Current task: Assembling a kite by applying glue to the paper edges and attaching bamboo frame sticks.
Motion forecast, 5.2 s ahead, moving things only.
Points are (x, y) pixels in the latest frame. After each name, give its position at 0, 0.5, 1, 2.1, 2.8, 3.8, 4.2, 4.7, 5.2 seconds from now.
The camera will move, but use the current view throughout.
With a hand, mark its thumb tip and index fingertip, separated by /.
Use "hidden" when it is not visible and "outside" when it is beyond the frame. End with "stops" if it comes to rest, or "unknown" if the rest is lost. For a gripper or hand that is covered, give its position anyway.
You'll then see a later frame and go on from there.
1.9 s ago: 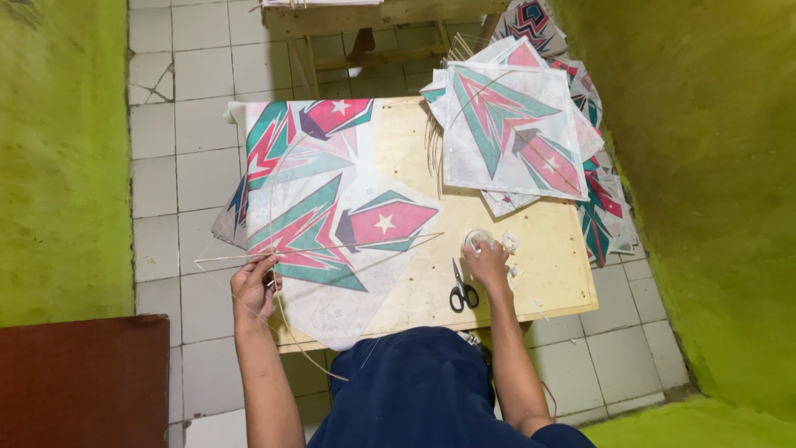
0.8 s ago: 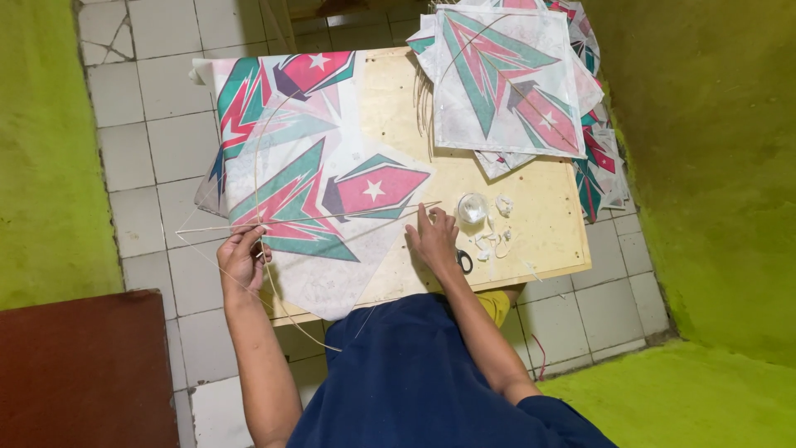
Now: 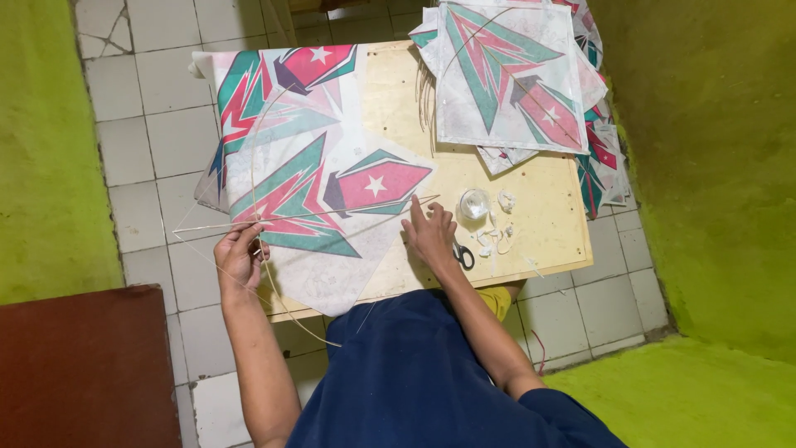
right hand: (404, 221)/(416, 200) (411, 209)/(428, 199) (465, 210)/(484, 204) (432, 217)/(447, 200) (412, 218)/(432, 199) (417, 211)/(434, 199) (410, 219)/(420, 201) (462, 208)/(475, 205) (462, 206)/(476, 206)

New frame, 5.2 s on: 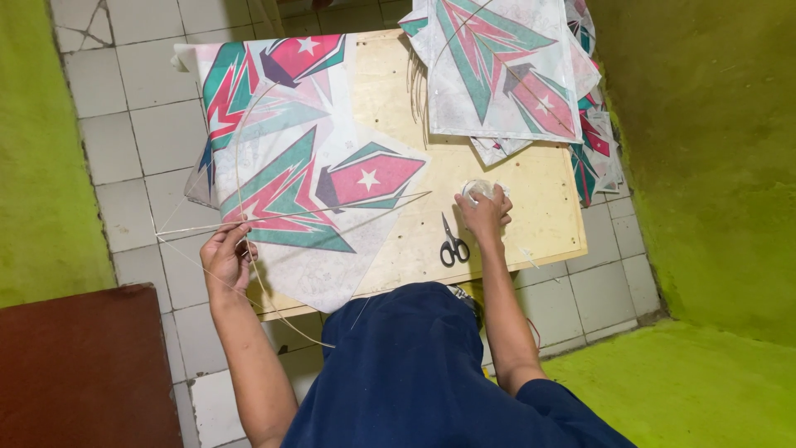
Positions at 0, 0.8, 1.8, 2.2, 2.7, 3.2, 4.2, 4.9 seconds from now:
bamboo kite frame with string: (250, 220) (252, 223) (252, 223) (250, 222) (252, 223) (250, 224) (250, 224) (249, 203)
left hand: (246, 223)/(240, 225) (247, 225)/(241, 225) (246, 225)/(242, 226) (245, 225)/(240, 226) (246, 225)/(239, 227) (245, 226)/(240, 227) (244, 226)/(239, 227) (246, 209)/(244, 197)
right hand: (456, 198)/(470, 198) (416, 215)/(423, 196) (412, 207)/(429, 194) (402, 210)/(418, 197) (404, 208)/(413, 196) (406, 214)/(422, 194) (414, 211)/(433, 201) (383, 189)/(381, 181)

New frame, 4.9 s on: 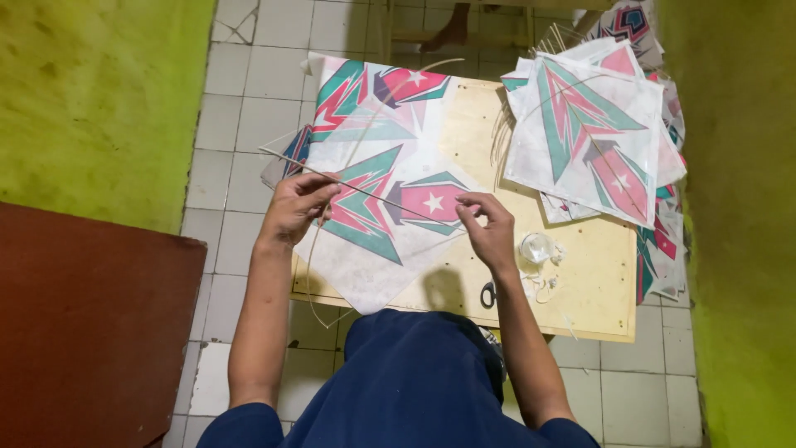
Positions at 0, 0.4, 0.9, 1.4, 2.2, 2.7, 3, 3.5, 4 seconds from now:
bamboo kite frame with string: (341, 183) (373, 189) (414, 168) (402, 155) (430, 178) (438, 191) (450, 188) (453, 133) (453, 145)
left hand: (337, 188)/(337, 178) (368, 196)/(369, 180) (168, 203)/(168, 204) (372, 174)/(360, 155) (411, 167)/(412, 167) (420, 180)/(420, 179) (434, 176)/(434, 176) (425, 128)/(426, 122) (430, 138)/(432, 134)
right hand: (457, 206)/(457, 198) (413, 168)/(402, 167) (445, 155)/(452, 149) (438, 161)/(443, 161) (547, 258)/(566, 239) (520, 243)/(529, 242) (518, 246)/(525, 245) (525, 251)/(535, 247) (535, 257)/(551, 246)

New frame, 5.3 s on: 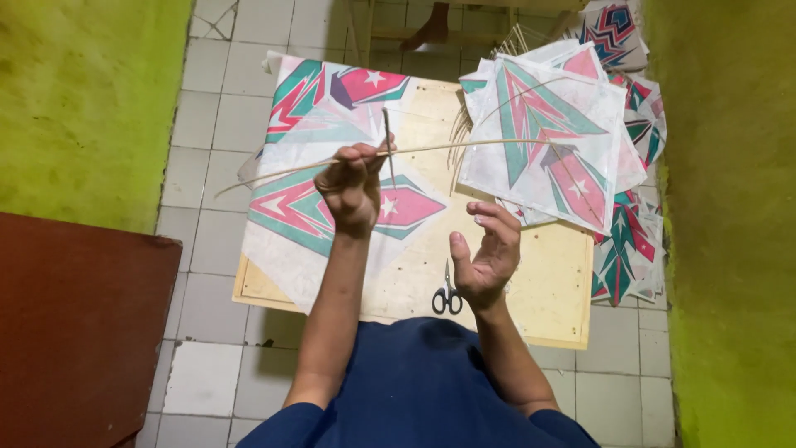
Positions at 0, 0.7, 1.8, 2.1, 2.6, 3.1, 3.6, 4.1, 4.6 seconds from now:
bamboo kite frame with string: (389, 152) (413, 184) (398, 178) (394, 183) (392, 185) (394, 187) (392, 187) (389, 190) (400, 196)
left hand: (357, 161)/(355, 154) (392, 199)/(392, 191) (378, 195)/(379, 192) (375, 201)/(376, 197) (375, 204)/(375, 200) (377, 205)/(376, 200) (373, 206)/(373, 200) (370, 209)/(370, 203) (381, 214)/(379, 207)
right hand: (454, 234)/(478, 220) (416, 235)/(442, 191) (394, 218)/(404, 173) (403, 222)/(416, 174) (391, 227)/(406, 179) (392, 229)/(402, 184) (398, 227)/(402, 185) (400, 228)/(404, 189) (386, 223)/(406, 186)

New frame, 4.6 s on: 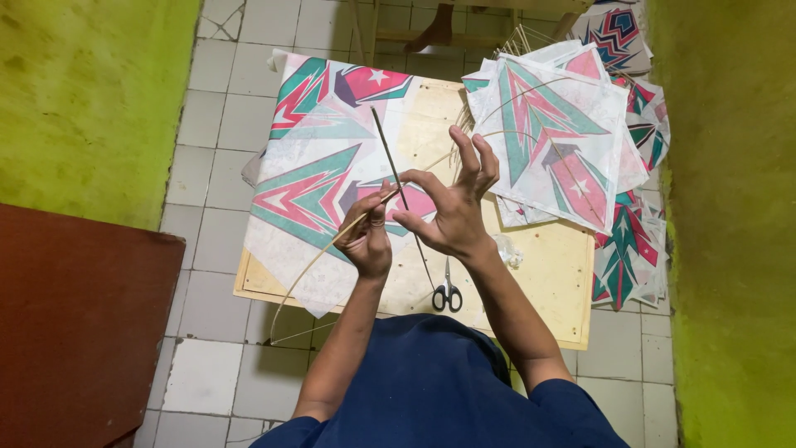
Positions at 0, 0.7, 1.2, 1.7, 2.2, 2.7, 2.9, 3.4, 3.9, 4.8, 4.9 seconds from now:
bamboo kite frame with string: (400, 188) (402, 186) (397, 182) (397, 185) (400, 187) (396, 184) (396, 186) (402, 192) (384, 190) (372, 191) (375, 190)
left hand: (381, 205)/(380, 198) (383, 200)/(383, 197) (378, 198)/(379, 194) (381, 199)/(380, 194) (379, 202)/(379, 197) (374, 202)/(374, 196) (376, 200)/(375, 194) (385, 203)/(383, 197) (370, 205)/(364, 201) (353, 200)/(347, 194) (356, 199)/(352, 194)
right hand: (386, 213)/(406, 177) (414, 224)/(420, 168) (400, 218)/(417, 167) (417, 210)/(445, 162) (400, 211)/(415, 167) (406, 217)/(423, 171) (411, 214)/(424, 173) (404, 228)/(410, 186) (466, 229)/(473, 202) (481, 246)/(494, 250) (481, 247)/(492, 250)

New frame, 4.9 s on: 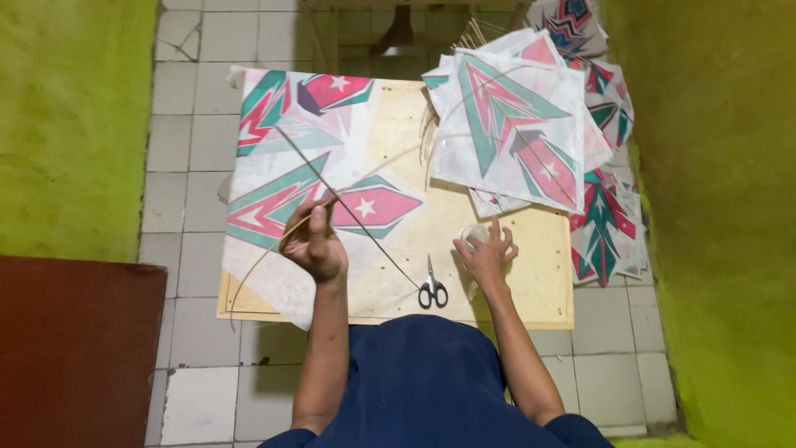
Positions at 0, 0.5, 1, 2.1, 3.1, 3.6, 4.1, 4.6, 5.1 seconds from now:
bamboo kite frame with string: (337, 198) (355, 191) (363, 191) (363, 199) stops
left hand: (319, 208)/(314, 204) (339, 201)/(333, 196) (349, 197)/(344, 192) (351, 207)/(345, 203) (345, 207)/(340, 203) (348, 215)/(344, 211) stops
right hand: (456, 241)/(468, 242) (457, 244)/(471, 244) (461, 239)/(471, 244) (475, 231)/(506, 219) (397, 208)/(411, 169) (405, 207)/(412, 174) (392, 205)/(401, 165) (389, 210)/(395, 174) (389, 212)/(397, 176)

